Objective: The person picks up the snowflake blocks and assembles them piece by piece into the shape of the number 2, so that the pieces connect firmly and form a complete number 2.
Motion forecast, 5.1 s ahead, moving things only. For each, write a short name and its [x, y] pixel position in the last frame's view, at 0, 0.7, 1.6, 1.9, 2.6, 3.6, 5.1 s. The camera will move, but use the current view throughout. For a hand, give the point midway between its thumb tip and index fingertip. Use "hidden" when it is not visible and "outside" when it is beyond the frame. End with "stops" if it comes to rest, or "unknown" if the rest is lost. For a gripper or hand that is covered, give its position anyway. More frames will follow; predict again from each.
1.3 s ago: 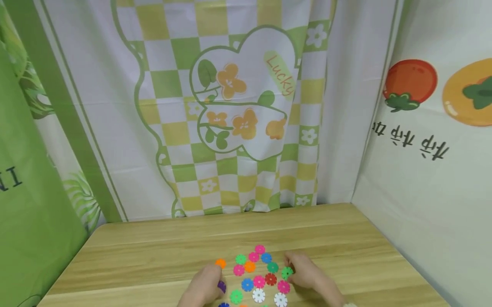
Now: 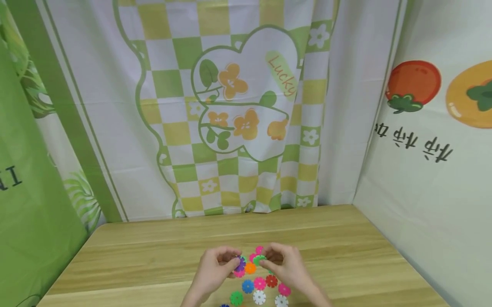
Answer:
purple snowflake block: [240, 264] [245, 267] [244, 272] [245, 273] [244, 273] hidden hidden
light green snowflake block: [259, 259] [257, 263] [253, 265] [252, 266] stops
pink snowflake block: [284, 289] [284, 289] [284, 289] [284, 289] [284, 289] [284, 286] [261, 266]
left hand: [245, 255] [250, 260] [248, 261] [249, 261] [262, 264] [255, 262] [255, 260]
right hand: [263, 260] [260, 264] [257, 266] [256, 267] [259, 263] [286, 287] [266, 265]

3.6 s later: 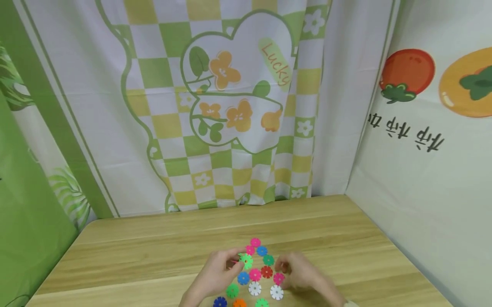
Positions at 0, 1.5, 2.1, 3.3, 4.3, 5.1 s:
purple snowflake block: hidden hidden [234, 259] [233, 267] [235, 282] [234, 283]
pink snowflake block: [279, 278] [256, 260] [255, 254] [249, 258] [246, 259] [247, 262]
right hand: [281, 278] [261, 258] [259, 253] [255, 255] [275, 286] [277, 279]

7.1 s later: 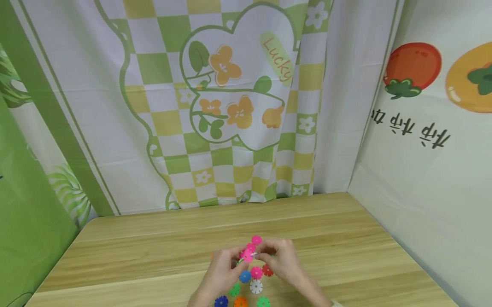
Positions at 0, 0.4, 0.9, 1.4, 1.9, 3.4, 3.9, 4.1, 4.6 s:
purple snowflake block: hidden hidden [240, 282] [240, 288] [236, 289] [233, 289] [230, 286] stops
light green snowflake block: hidden hidden [243, 274] [241, 280] [237, 279] [235, 279] [232, 279] hidden hidden
red snowflake block: [268, 269] [268, 269] [268, 269] [268, 269] [268, 269] [268, 271] [262, 260] [260, 257] [258, 258]
right hand: [258, 253] [257, 253] [257, 254] [256, 257] [261, 253] [270, 271] [266, 256] [262, 253] [259, 254]

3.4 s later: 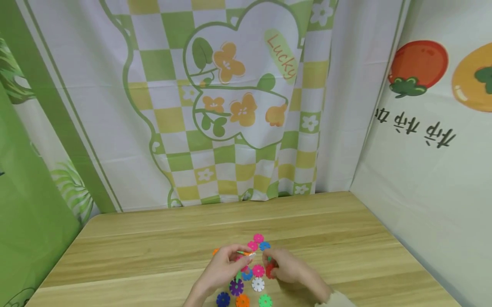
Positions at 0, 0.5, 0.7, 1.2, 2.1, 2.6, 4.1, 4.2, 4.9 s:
purple snowflake block: [236, 287] [233, 284] [233, 283] [234, 282] [236, 279] [245, 288] [249, 295] stops
light green snowflake block: [238, 277] [235, 277] hidden hidden hidden hidden [246, 285] stops
red snowflake block: [271, 269] [265, 259] [263, 255] [260, 256] [258, 251] [256, 253] [250, 253] stops
right hand: [272, 269] [268, 255] [265, 252] [262, 252] [260, 248] [261, 248] [274, 255] stops

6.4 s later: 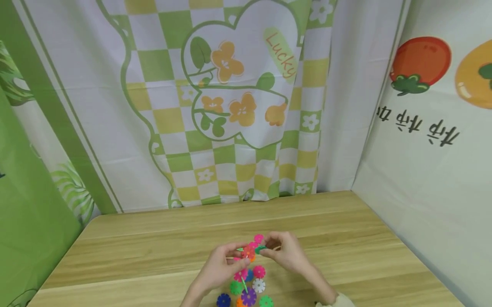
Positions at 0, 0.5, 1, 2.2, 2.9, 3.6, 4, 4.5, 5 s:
pink snowflake block: [241, 274] [241, 273] [239, 274] [243, 284] [240, 283] stops
red snowflake block: [248, 252] [248, 251] [247, 252] [244, 257] [239, 256] [237, 257] [237, 257] [238, 258] [241, 263]
dark green snowflake block: [260, 250] [258, 249] [255, 251] [254, 255] [250, 252] stops
right hand: [263, 248] [263, 250] [260, 250] [257, 253] [261, 247] [262, 267] [262, 270] [264, 268] [262, 262]

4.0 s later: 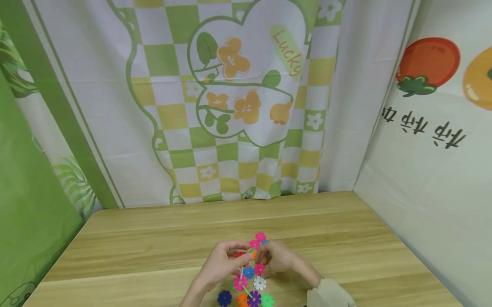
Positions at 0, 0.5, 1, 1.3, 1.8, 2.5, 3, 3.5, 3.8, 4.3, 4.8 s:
purple snowflake block: [254, 298] [254, 300] [256, 301] [253, 300] [251, 301] [249, 302] [245, 297] [247, 295] [249, 294] [260, 303] [265, 306]
light green snowflake block: [248, 293] [247, 293] [247, 293] [245, 292] [244, 293] [243, 294] [240, 289] [242, 288] [243, 288] [251, 299] [254, 305]
pink snowflake block: [240, 283] [240, 283] [241, 284] [239, 282] [238, 282] [237, 283] [236, 278] [237, 278] [237, 278] [243, 290] [247, 298]
white snowflake block: [241, 273] [241, 273] [241, 274] [239, 272] [239, 273] [240, 274] [238, 271] [239, 270] [239, 270] [243, 279] [244, 286]
red snowflake block: [240, 255] [240, 256] [244, 261] [242, 261] [243, 261] [242, 258] [242, 254] [241, 253] [241, 253] [245, 270] [244, 276]
pink snowflake block: [259, 269] [261, 267] [260, 264] [261, 251] [261, 246] [260, 249] [260, 248] [259, 247] [258, 246] [257, 250] [255, 254]
right hand: [264, 268] [266, 266] [264, 260] [265, 248] [264, 241] [264, 244] [263, 243] [261, 242] [260, 241] [259, 245] [259, 248]

